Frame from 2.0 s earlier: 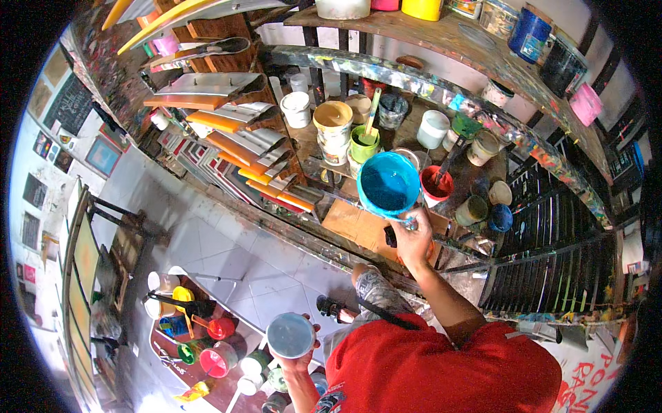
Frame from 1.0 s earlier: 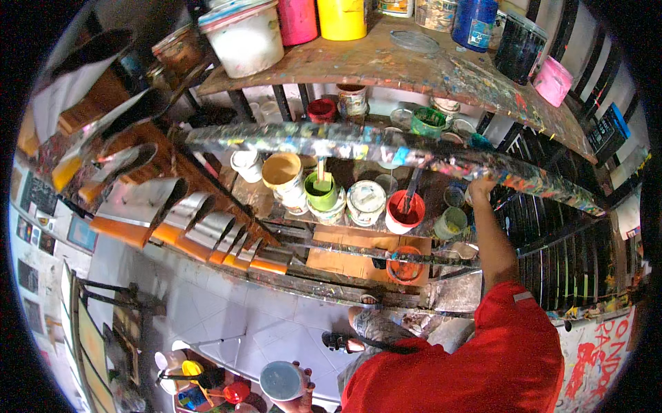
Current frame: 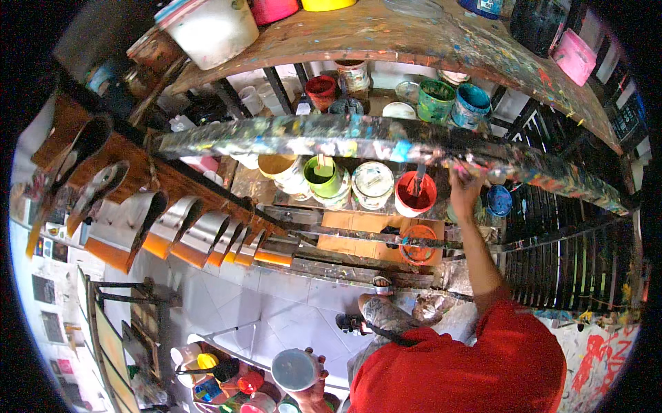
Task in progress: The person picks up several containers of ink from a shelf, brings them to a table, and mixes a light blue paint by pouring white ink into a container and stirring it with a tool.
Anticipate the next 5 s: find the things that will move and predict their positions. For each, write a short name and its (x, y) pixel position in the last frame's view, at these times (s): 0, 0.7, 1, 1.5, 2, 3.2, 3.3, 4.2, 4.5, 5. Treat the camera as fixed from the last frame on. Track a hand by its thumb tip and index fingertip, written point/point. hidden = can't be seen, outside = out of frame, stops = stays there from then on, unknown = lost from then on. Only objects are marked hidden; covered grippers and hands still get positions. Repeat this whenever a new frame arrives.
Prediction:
clear jar of blue ink: (297, 373) (291, 380) (286, 389) (290, 390) (287, 398) (280, 398) (282, 394) (288, 398) (287, 396) (311, 411)
round translucent jar lid: (294, 370) (287, 378) (281, 387) (284, 389) (283, 397) (279, 398) (281, 394) (284, 396) (284, 394) (310, 410)
black ink tub: (346, 108) (346, 108) (346, 108) (346, 108) (346, 108) (346, 108) (346, 108) (382, 133) (404, 174) (347, 273)
purple-handled spatula: hidden hidden hidden (459, 241) (401, 172) (349, 108) (348, 105) (369, 90) (394, 135) (307, 276)
left hand: (276, 370)/(292, 351) (270, 381)/(286, 362) (266, 390)/(279, 371) (270, 393)/(282, 372) (273, 402)/(280, 382) (276, 401)/(289, 382) (275, 400)/(288, 381) (268, 401)/(278, 380) (269, 400)/(276, 381) outside/(291, 405)
right hand: (460, 168)/(471, 160) (466, 211)/(450, 213) (422, 264)/(428, 247) (440, 254)/(459, 232) (392, 177)/(396, 165) (373, 131)/(374, 127) (373, 132)/(374, 128) (408, 129)/(406, 122) (439, 175)/(435, 173) (382, 255)/(374, 220)

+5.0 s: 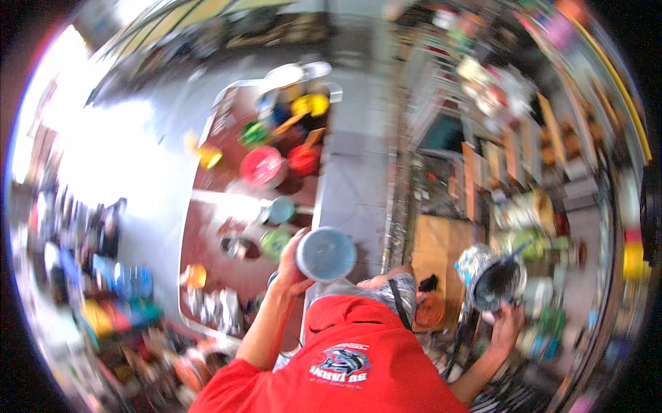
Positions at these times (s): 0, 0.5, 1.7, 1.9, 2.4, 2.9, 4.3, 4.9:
clear jar of blue ink: (325, 256) (242, 341) (233, 374) (219, 365) (176, 328) (193, 336) (210, 357) (209, 364)
round translucent jar lid: (327, 254) (240, 339) (222, 376) (209, 366) (163, 330) (182, 336) (199, 354) (199, 362)
black ink tub: (492, 280) (313, 240) (225, 288) stops
purple-handled spatula: (512, 257) (288, 224) (200, 280) stops
left hand: (297, 229)/(326, 229) (217, 345)/(229, 323) (229, 384)/(228, 360) (213, 375)/(213, 352) (171, 339)/(171, 312) (183, 342)/(185, 319) (199, 361)/(209, 342) (195, 365)/(210, 350)
right hand: (504, 304)/(517, 292) (355, 228)/(361, 199) (242, 291)/(250, 275) (273, 276)/(271, 261) (412, 219)/(411, 217) (441, 261)/(442, 256) (437, 352)/(438, 343) (432, 357)/(433, 348)

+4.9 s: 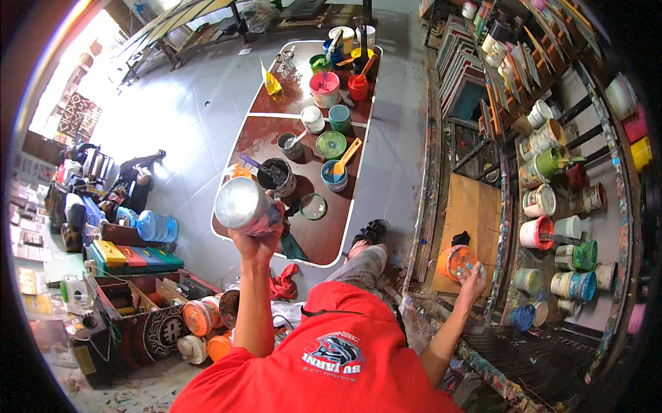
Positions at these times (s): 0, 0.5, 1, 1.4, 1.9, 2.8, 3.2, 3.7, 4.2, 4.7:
clear jar of blue ink: (248, 208) (261, 203) (271, 200) (274, 202) (246, 222) (155, 229) (144, 209) (148, 179) (153, 153) (177, 141)
round translucent jar lid: (238, 202) (252, 197) (259, 195) (264, 198) (239, 224) (153, 230) (143, 209) (146, 179) (158, 151) (186, 143)
left hand: (231, 207)/(257, 188) (246, 201)/(267, 185) (253, 196)/(278, 181) (257, 197)/(281, 183) (228, 218)/(251, 202) (147, 230)/(160, 216) (138, 207)/(149, 198) (143, 178)/(154, 169) (150, 148)/(161, 144) (175, 140)/(186, 137)
right hand: (480, 263)/(478, 262) (473, 272)/(472, 271) (469, 268)/(468, 268) (464, 266)/(465, 266) (436, 249)/(439, 248) (418, 263)/(428, 266) (371, 284)/(386, 289) (376, 269)/(389, 280) (264, 246)/(263, 232) (244, 298)/(256, 289)

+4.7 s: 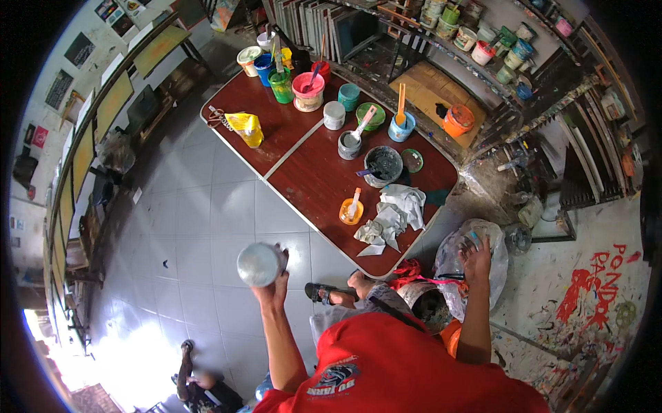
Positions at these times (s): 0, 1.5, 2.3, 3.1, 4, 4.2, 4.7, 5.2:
clear jar of blue ink: (262, 265) (298, 135) (276, 147) (284, 140) stops
round translucent jar lid: (258, 264) (324, 171) (313, 195) (307, 152) stops
small stained gray rag: (370, 235) (370, 235) (370, 235) (370, 235) (382, 233) (386, 242) (392, 267) (392, 260)
left hand: (261, 264)/(264, 249) (302, 146)/(311, 131) (281, 143)/(293, 154) (278, 136)/(284, 148) (256, 193)/(258, 196) (292, 220)/(293, 223) (403, 246)/(400, 257) (392, 231)/(390, 245)
right hand: (489, 236)/(473, 233) (333, 161)/(361, 168) (341, 186)/(333, 187) (315, 229)/(324, 228) (365, 243)/(373, 245) (380, 254)/(393, 248) (390, 262)/(400, 256) (393, 263)/(396, 253)

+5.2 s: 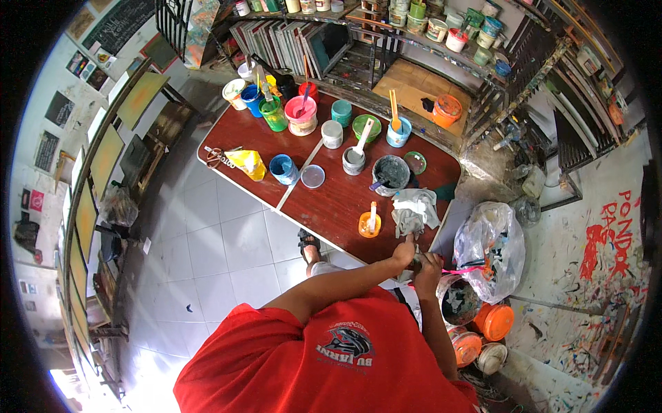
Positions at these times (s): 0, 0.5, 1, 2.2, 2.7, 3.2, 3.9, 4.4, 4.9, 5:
small stained gray rag: (417, 262) (417, 263) (430, 269) (428, 245) (421, 230) (436, 254) (446, 265) (431, 251) (441, 263) (441, 260)
left hand: (411, 235)/(411, 248) (415, 246)/(413, 254) (432, 274)/(425, 272) (438, 248)/(430, 251) (428, 235)/(417, 229) (436, 249)/(425, 255) (449, 257)/(442, 265) (437, 250)/(425, 253) (433, 243)/(437, 254) (433, 242)/(438, 252)
right hand: (419, 265)/(420, 255) (421, 266)/(423, 261) (427, 271)/(459, 241) (426, 268)/(428, 259) (442, 265)/(454, 256) (441, 254)/(465, 241) (451, 263)/(478, 257) (435, 275)/(464, 258) (418, 284)/(429, 267) (416, 284)/(423, 268)

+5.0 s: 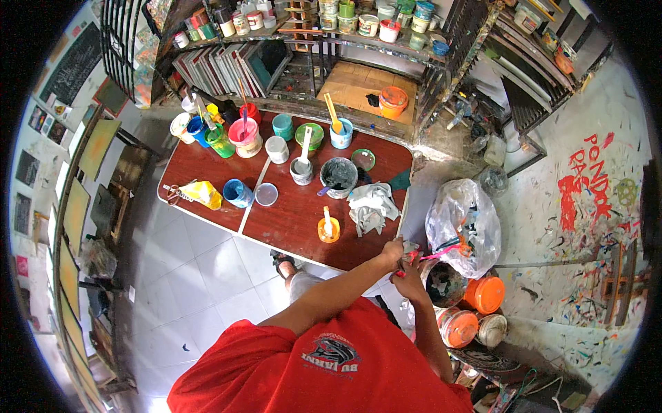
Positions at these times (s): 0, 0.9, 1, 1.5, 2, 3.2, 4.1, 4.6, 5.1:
small stained gray rag: (410, 250) (416, 246) (417, 251) (414, 250) (419, 250) (397, 240) (372, 228) stops
cup of light blue paint: (340, 133) (340, 133) (340, 133) (340, 133) (340, 133) (340, 133) (340, 133) (350, 131) (371, 142)
orange spatula: (333, 113) (333, 113) (333, 113) (333, 113) (333, 113) (333, 113) (333, 113) (345, 108) (358, 116)
left hand: (401, 234)/(408, 242) (412, 220)/(411, 234) (410, 227)/(406, 239) (420, 241)/(413, 240) (421, 234)/(409, 244) (387, 231)/(380, 225) (215, 331)/(220, 335) (248, 375)/(252, 380) (235, 297)/(227, 295)
right hand: (390, 278)/(395, 261) (415, 271)/(435, 253) unknown

